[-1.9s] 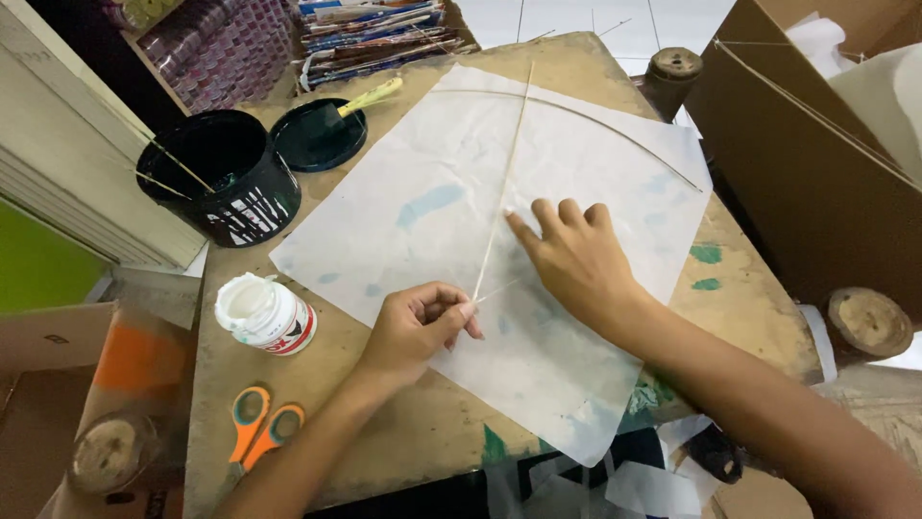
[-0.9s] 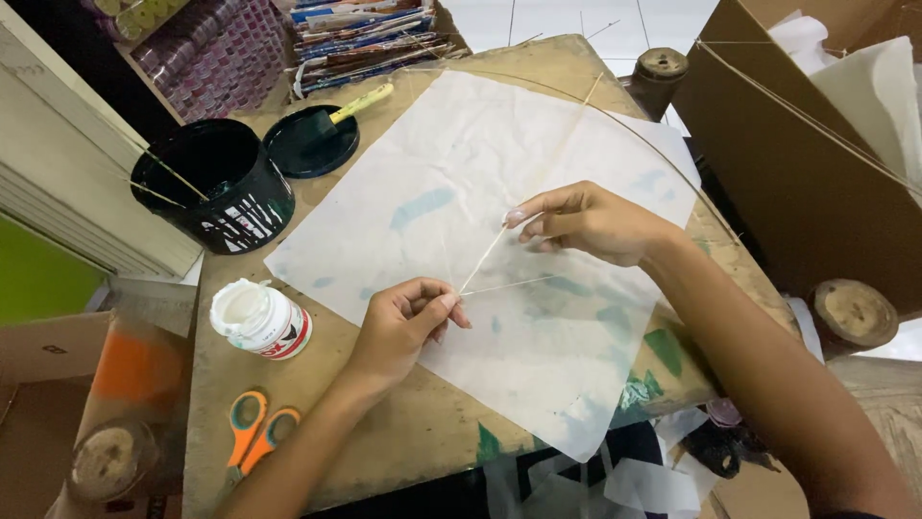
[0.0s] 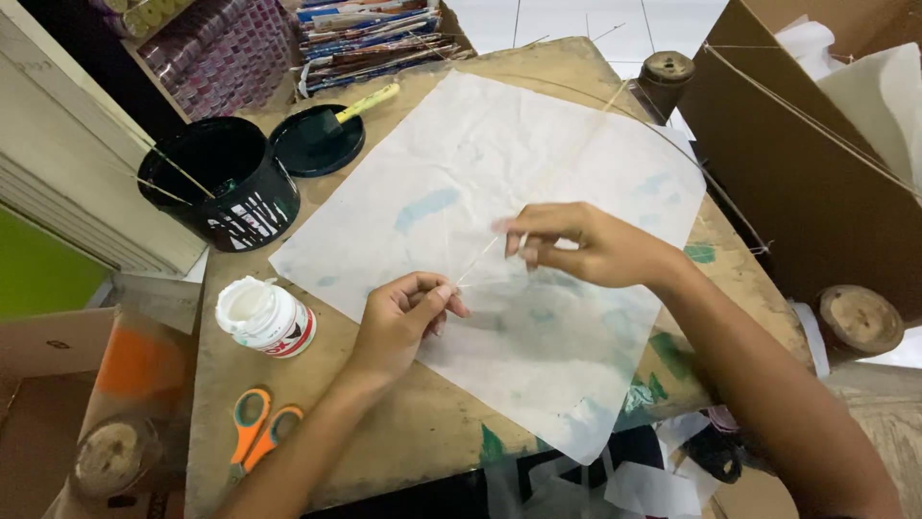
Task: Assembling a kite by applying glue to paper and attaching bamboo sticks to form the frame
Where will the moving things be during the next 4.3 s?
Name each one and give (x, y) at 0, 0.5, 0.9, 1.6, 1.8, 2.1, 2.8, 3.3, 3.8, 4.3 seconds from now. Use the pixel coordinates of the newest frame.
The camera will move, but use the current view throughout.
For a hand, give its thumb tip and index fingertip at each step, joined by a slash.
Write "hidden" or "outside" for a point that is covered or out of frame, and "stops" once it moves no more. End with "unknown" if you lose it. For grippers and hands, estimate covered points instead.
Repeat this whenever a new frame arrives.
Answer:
bamboo kite frame: (545, 180) (511, 169) (507, 173) (506, 163) (501, 164) (499, 166) (490, 164) (486, 183) (487, 199) (483, 196)
left hand: (446, 288)/(456, 291) (443, 282)/(450, 286) (441, 284)/(449, 288) (439, 283)/(447, 286) (440, 284)/(447, 288) (455, 298)/(459, 303) (445, 289)/(452, 295) (472, 309)/(474, 316) (500, 360)/(499, 373) (408, 287)/(406, 272)
right hand: (530, 255)/(489, 226) (533, 244)/(480, 222) (559, 222)/(513, 190) (545, 221)/(506, 182) (518, 242)/(467, 218) (525, 216)/(496, 193) (541, 209)/(500, 181) (547, 209)/(500, 183) (551, 197)/(517, 159) (506, 210)/(475, 179)

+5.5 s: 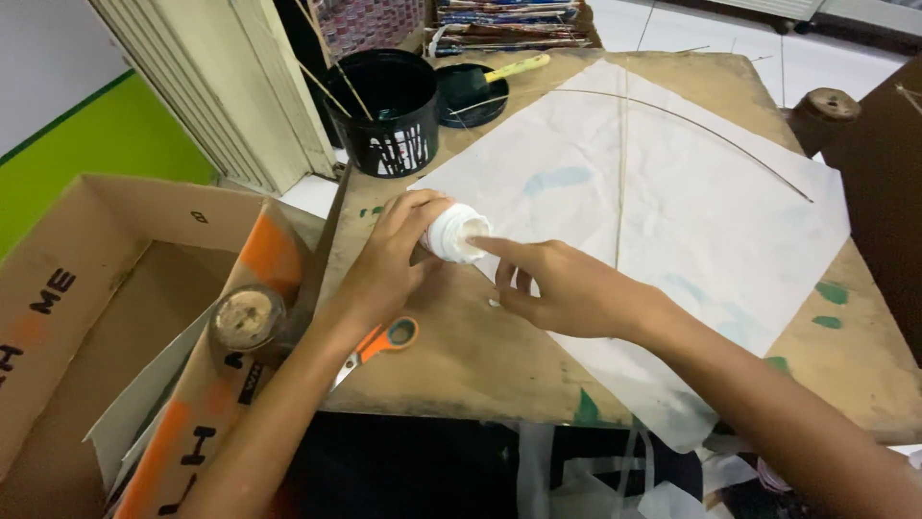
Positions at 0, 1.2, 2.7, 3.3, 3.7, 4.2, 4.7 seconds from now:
bamboo kite frame: (622, 176) (622, 176) (622, 176) (635, 168) (644, 168) (644, 178) (633, 191)
white glue jar with red label: (451, 232) (458, 245) (410, 228) stops
left hand: (452, 259)/(456, 204) (444, 256)/(466, 216) (590, 248)/(601, 211) (598, 197)/(596, 183) (601, 202)/(609, 195) (620, 223)/(629, 209) (616, 245)/(624, 232)
right hand: (512, 296)/(473, 244) (506, 293)/(482, 263) (687, 219)/(677, 188) (682, 205)/(665, 166) (696, 204)/(676, 152) (701, 213)/(679, 154) (695, 216)/(668, 167)

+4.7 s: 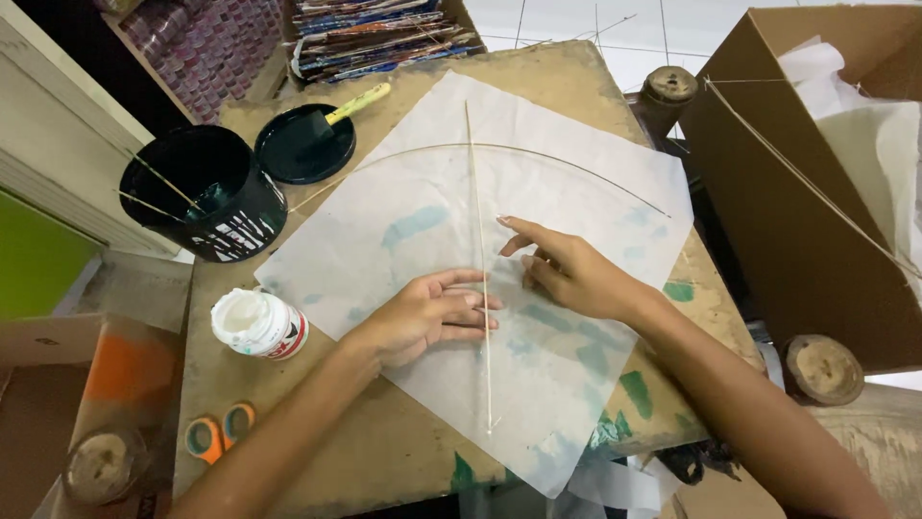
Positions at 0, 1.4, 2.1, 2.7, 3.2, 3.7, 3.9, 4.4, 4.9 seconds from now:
right hand: (536, 262)/(503, 217) (532, 262)/(487, 256) (530, 250)/(493, 228) (527, 259)/(485, 254) (531, 254)/(489, 248) (534, 250)/(493, 246) (521, 224)/(493, 204) (512, 228)/(485, 202) (519, 235)/(477, 229)

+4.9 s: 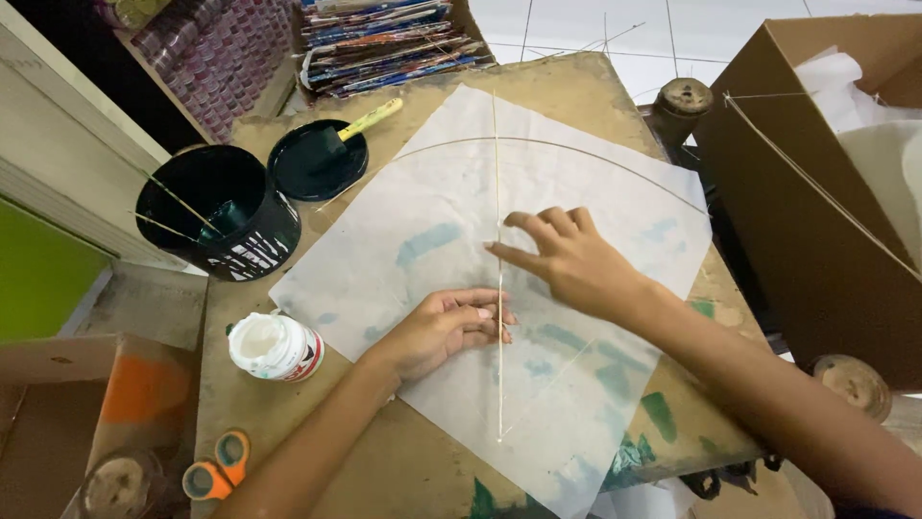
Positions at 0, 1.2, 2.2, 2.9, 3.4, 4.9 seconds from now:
right hand: (539, 251)/(495, 244) (559, 292)/(517, 281) (562, 243)/(509, 232) (539, 242)/(503, 267) (551, 246)/(505, 248) (527, 185)/(506, 161)

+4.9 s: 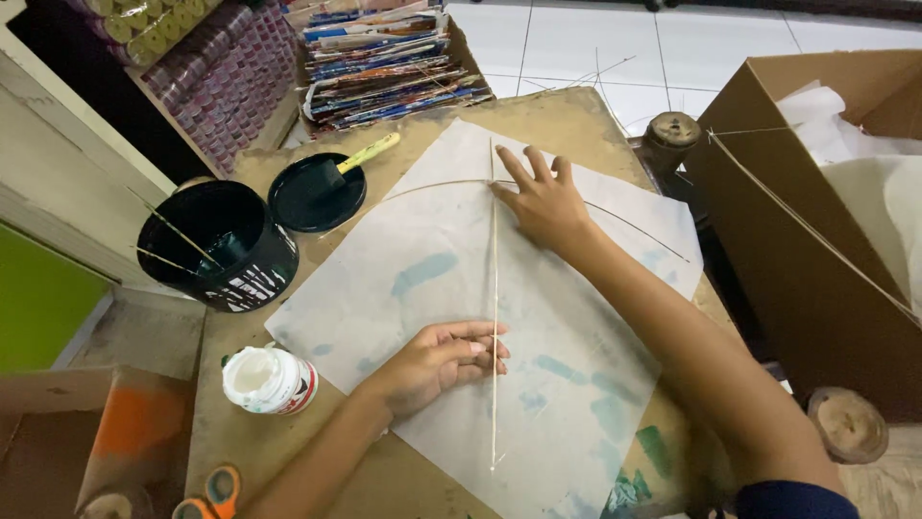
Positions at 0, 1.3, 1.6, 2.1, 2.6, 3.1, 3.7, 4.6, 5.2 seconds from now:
bamboo kite frame: (496, 281) (497, 300) (509, 307) (511, 302) (501, 293) (513, 326) (515, 349) (525, 348) (536, 350)
left hand: (475, 347)/(501, 329) (478, 344)/(479, 287) (489, 354)/(493, 295) (493, 383)/(510, 316) (528, 459)/(502, 342) (525, 501)/(516, 373) (458, 263)/(462, 220) (440, 250)/(441, 246) (442, 248)/(436, 247)
right hand: (519, 213)/(498, 189) (557, 317)/(519, 278) (544, 291)/(538, 236) (539, 280)/(534, 229) (531, 281)/(522, 234) (530, 279)/(539, 223) (534, 290)/(534, 230) (527, 298)/(521, 248) (504, 296)/(518, 248)

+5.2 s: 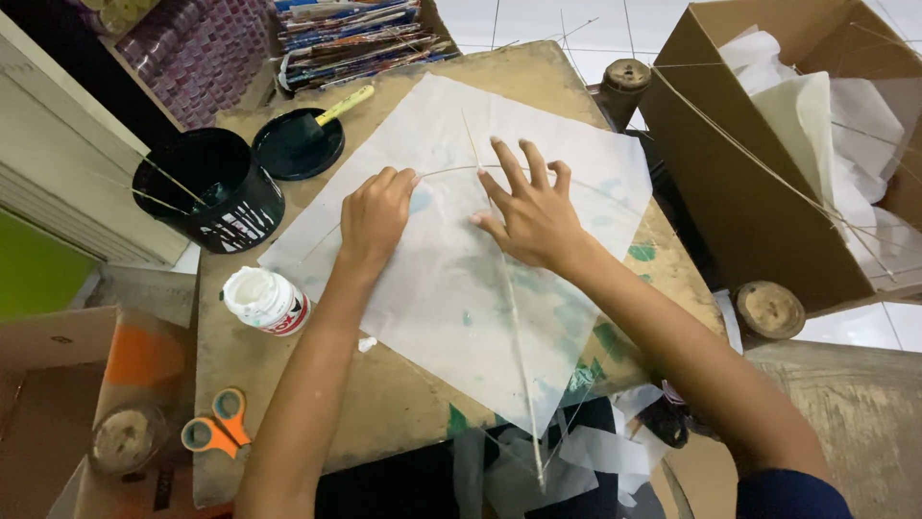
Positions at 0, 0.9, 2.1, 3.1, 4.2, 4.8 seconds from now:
white glue jar with red label: (267, 301) (267, 301) (253, 310) (298, 297) (301, 296) (287, 295)
left hand: (415, 178)/(410, 180) (407, 183)/(404, 181) (193, 317)/(196, 274) (274, 313)/(272, 279) (257, 324)/(274, 280) (265, 333)/(256, 276)
right hand: (472, 216)/(483, 176) (486, 274)/(488, 218) (272, 325)/(229, 297) (327, 357)/(300, 322) (341, 330)/(322, 311) (331, 312)/(304, 299)

